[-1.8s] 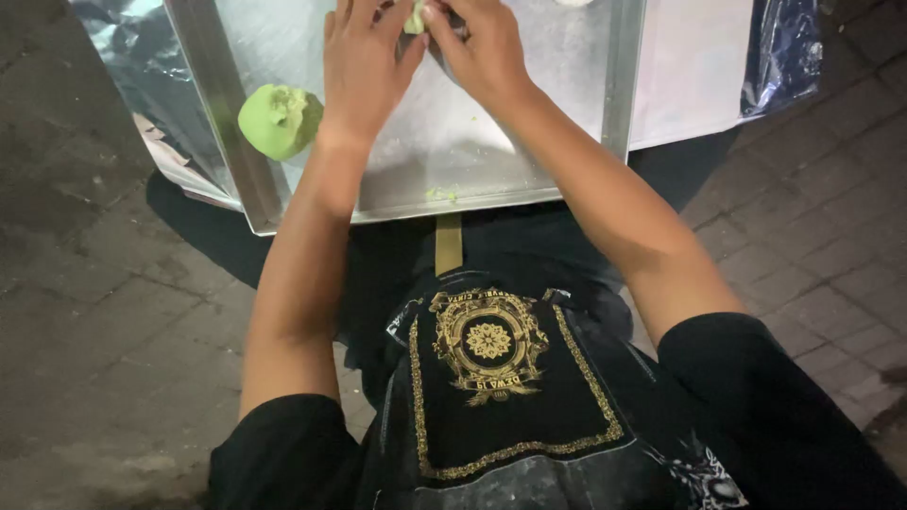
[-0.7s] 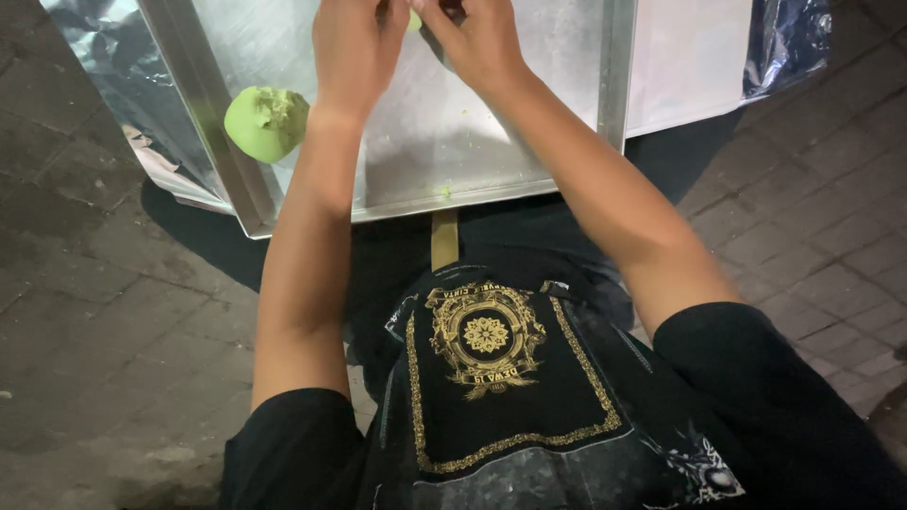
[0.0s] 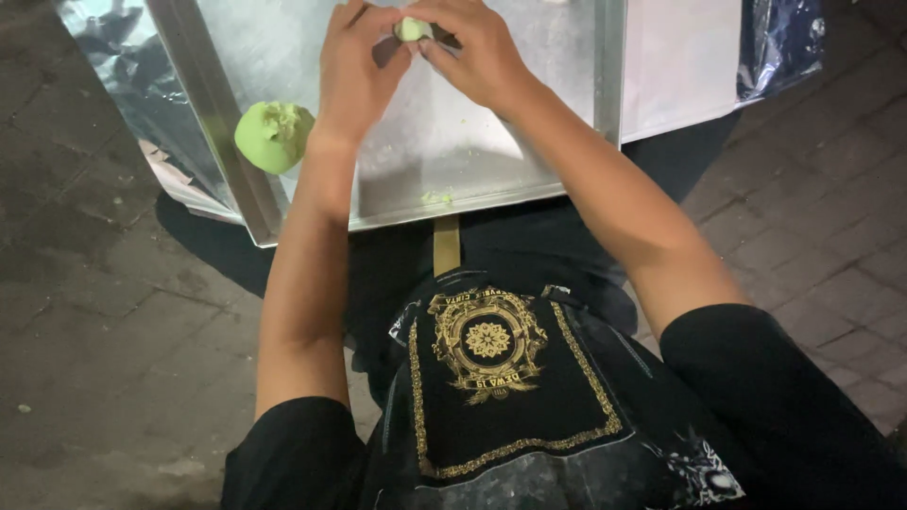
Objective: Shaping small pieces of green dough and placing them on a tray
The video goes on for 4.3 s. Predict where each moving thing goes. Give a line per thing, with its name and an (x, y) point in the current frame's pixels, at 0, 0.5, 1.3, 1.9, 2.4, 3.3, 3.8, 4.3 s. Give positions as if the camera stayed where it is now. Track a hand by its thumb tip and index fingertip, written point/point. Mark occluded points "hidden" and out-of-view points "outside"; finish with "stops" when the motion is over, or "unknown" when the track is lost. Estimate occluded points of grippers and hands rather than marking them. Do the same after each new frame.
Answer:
small piece of green dough: (412, 30) (412, 27) (406, 31) (411, 34) (409, 33) (406, 44) (414, 47) (422, 70)
left hand: (409, 44)/(405, 18) (408, 39)/(411, 14) (387, 30)/(401, 19) (404, 46)/(405, 12) (391, 8)/(372, 32) (407, 47)/(412, 28) (401, 20)/(396, 35) (409, 52)/(407, 66)
right hand: (421, 39)/(404, 12) (414, 42)/(410, 19) (419, 23)/(411, 26) (421, 39)/(411, 21) (412, 13)/(436, 37) (414, 45)/(408, 37) (420, 23)/(429, 34) (422, 80)/(406, 46)

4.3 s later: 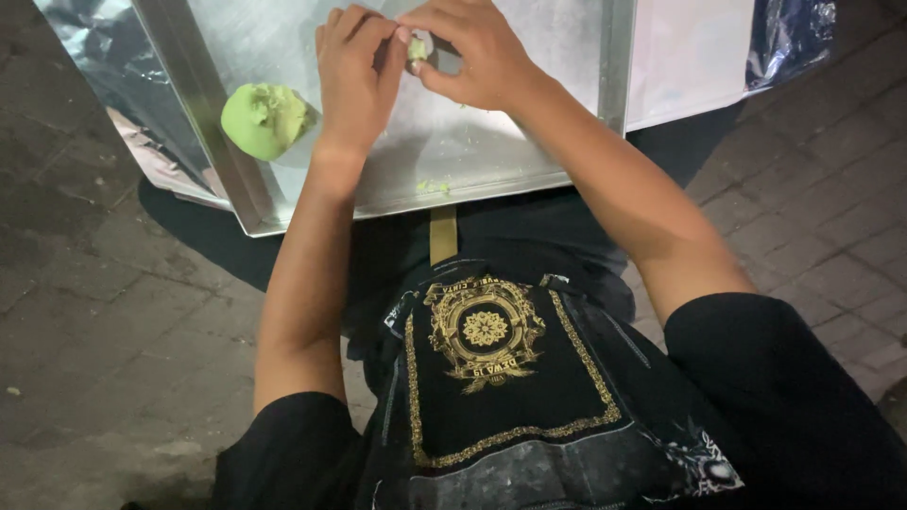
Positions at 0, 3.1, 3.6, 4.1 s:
small piece of green dough: (417, 50) hidden hidden (420, 18)
left hand: (403, 29)/(400, 45) (395, 19)/(393, 32) (402, 2)/(379, 38) (414, 22)/(403, 28)

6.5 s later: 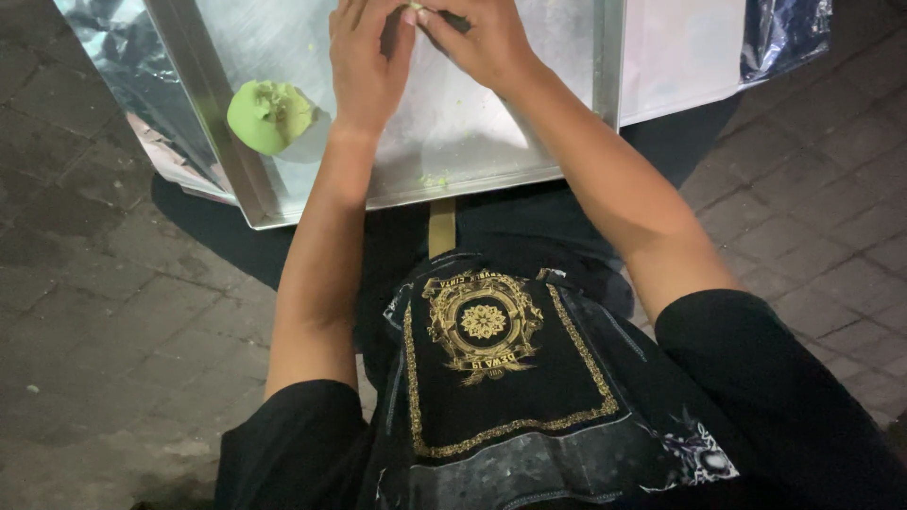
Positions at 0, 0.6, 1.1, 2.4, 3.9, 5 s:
small piece of green dough: (415, 6) (413, 21) (414, 12) (396, 26) (398, 18) (399, 19)
left hand: (407, 15)/(410, 7) (401, 7)/(405, 16) (399, 12)/(403, 17) (397, 47)/(390, 15) (418, 35)/outside (409, 28)/(404, 2)
right hand: (415, 10)/(416, 15) (413, 5)/(413, 18) (414, 18)/(414, 3) (399, 45)/outside (401, 35)/(394, 3) (397, 18)/(402, 33)

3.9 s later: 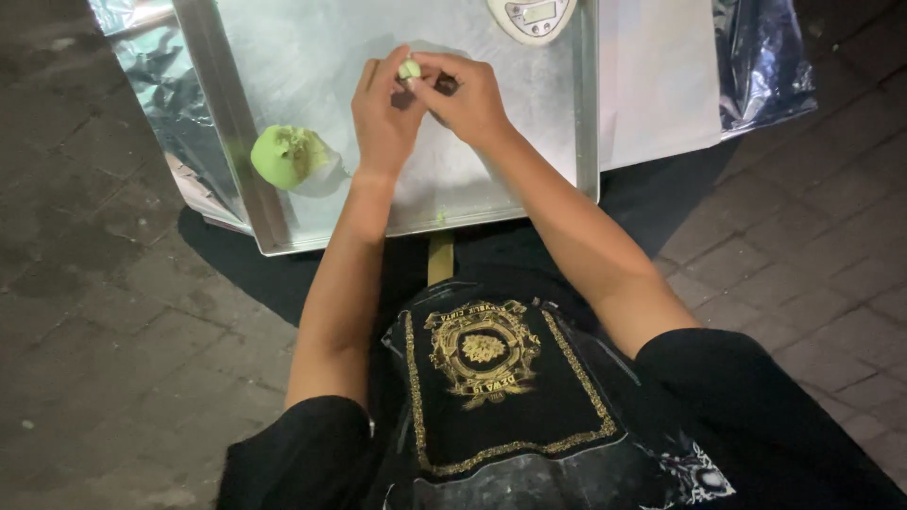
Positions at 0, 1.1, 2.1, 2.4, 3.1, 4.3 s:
left hand: (426, 83)/(408, 50) (418, 78)/(415, 57) (396, 71)/(411, 62) (425, 87)/(410, 52) (420, 93)/(420, 65) (400, 66)/(413, 73)
right hand: (412, 83)/(406, 57) (408, 68)/(413, 81) (420, 80)/(410, 55) (425, 67)/(417, 48) (425, 69)/(415, 55) (419, 72)/(411, 69)

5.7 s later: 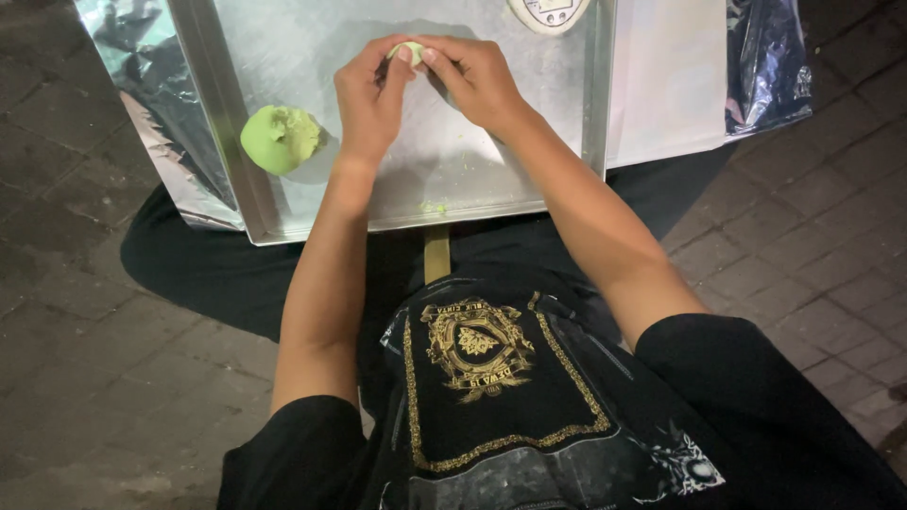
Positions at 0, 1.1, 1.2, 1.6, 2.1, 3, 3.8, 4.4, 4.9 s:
small piece of green dough: (411, 54) (430, 20) (444, 10) (426, 36) (430, 48) (431, 24) (414, 20) (401, 17) (432, 54)
left hand: (404, 50)/(413, 43) (440, 68)/(416, 19) (459, 65)/(431, 10) (433, 43)/(427, 19) (419, 34)/(428, 36) (440, 55)/(444, 23) (451, 93)/(398, 24) (386, 34)/(396, 4) (453, 103)/(448, 42)
right hand: (426, 53)/(407, 36) (450, 20)/(437, 5) (454, 16)/(440, 24) (436, 36)/(442, 14) (435, 45)/(425, 22) (441, 24)/(425, 15) (458, 31)/(444, 9) (455, 44)/(441, 24) (450, 25)/outside

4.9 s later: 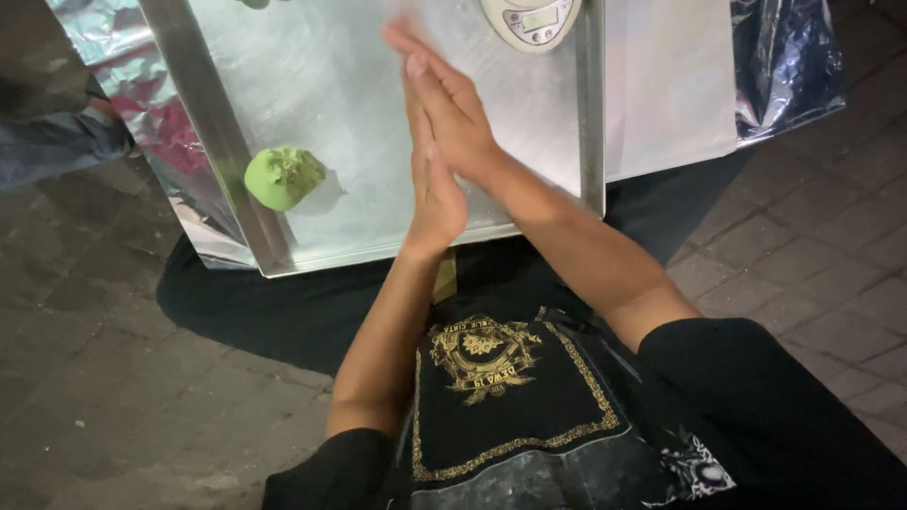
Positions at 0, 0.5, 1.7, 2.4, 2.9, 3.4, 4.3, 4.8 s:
small piece of green dough: (411, 80) (447, 131) (405, 104) hidden hidden hidden (406, 126) (409, 110)
left hand: (426, 136)/(420, 72) (439, 188)/(416, 91) (388, 115)/(394, 82) (435, 123)/(428, 78) (443, 96)/(379, 46) (432, 11)/outside (408, 147)/(402, 105) (408, 110)/(400, 91)
right hand: (421, 54)/(392, 25) (449, 80)/(439, 10) (409, 113)/(403, 88) (428, 112)/(417, 100) (452, 83)/(457, 44) (454, 92)/(451, 56) (451, 95)/(451, 63) (419, 135)/(413, 96)

